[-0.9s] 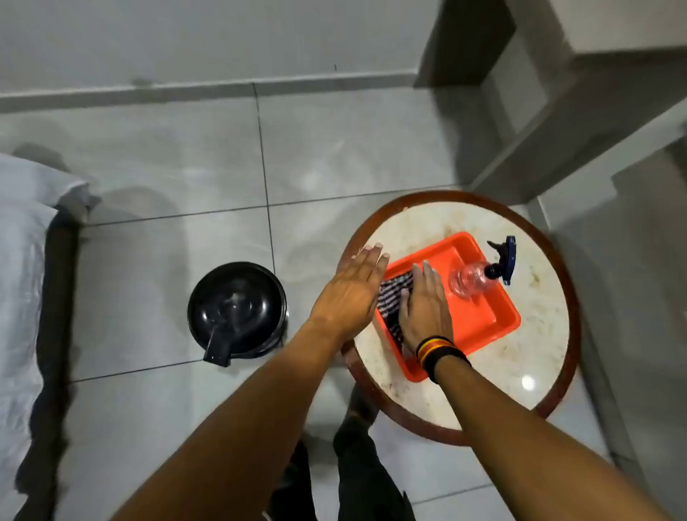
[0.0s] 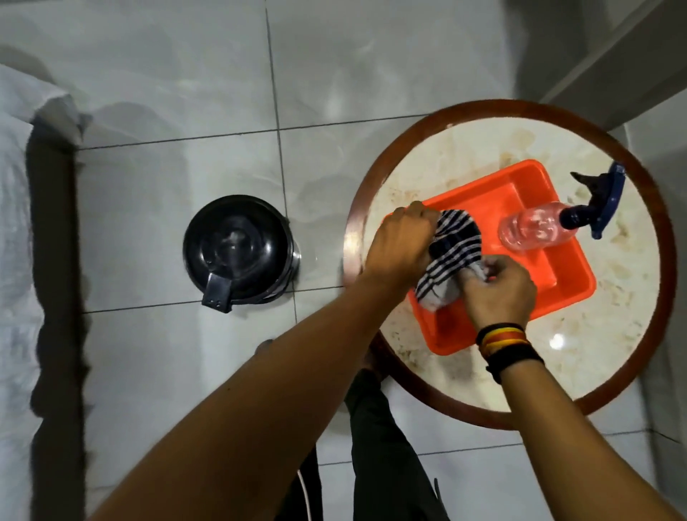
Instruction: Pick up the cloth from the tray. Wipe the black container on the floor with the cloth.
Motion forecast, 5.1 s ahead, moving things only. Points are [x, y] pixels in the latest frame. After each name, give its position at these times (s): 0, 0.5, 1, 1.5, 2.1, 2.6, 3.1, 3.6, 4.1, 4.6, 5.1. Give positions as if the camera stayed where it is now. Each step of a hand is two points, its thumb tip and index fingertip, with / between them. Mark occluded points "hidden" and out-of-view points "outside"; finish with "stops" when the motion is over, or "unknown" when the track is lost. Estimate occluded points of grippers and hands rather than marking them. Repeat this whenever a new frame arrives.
black and white striped cloth: [451, 256] [244, 238] [240, 267] [236, 253] [245, 247] [244, 246] [237, 246] [221, 223] [246, 265] [247, 268] [253, 239]
left hand: [412, 241]/[422, 228] [225, 235]/[219, 226] [238, 285]/[220, 274] [252, 297]/[190, 267] [252, 294]/[191, 265] [253, 295]/[191, 264] [251, 295]/[190, 264] [253, 293]/[191, 265] [252, 294]/[194, 264] [187, 281]/[228, 209] [215, 297]/[214, 222]
right hand: [465, 273]/[471, 267] [280, 235]/[282, 219] [251, 240]/[250, 233] [230, 263]/[239, 231] [249, 259]/[245, 234] [246, 258]/[243, 233] [235, 264]/[228, 241] [215, 234]/[208, 214] [243, 290]/[232, 264] [248, 291]/[232, 265] [254, 252]/[242, 232]

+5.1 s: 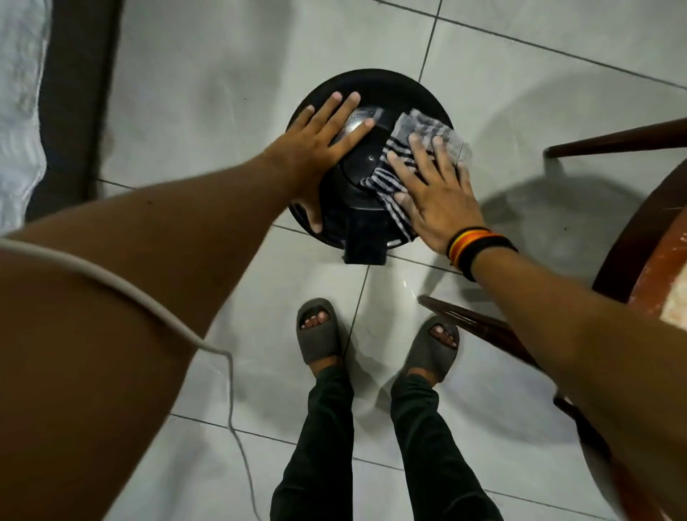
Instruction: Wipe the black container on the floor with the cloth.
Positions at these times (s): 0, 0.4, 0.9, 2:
black and white striped cloth: [416, 170] [402, 141] [416, 194] [450, 238]
round black container: [370, 161] [358, 179] [360, 179] [366, 181]
left hand: [321, 236]/[364, 116] [375, 261]/[329, 155] [375, 261]/[329, 153] [424, 209]/[397, 201]
right hand: [403, 191]/[397, 151] [390, 172]/[385, 131] [397, 216]/[412, 179] [452, 258]/[464, 218]

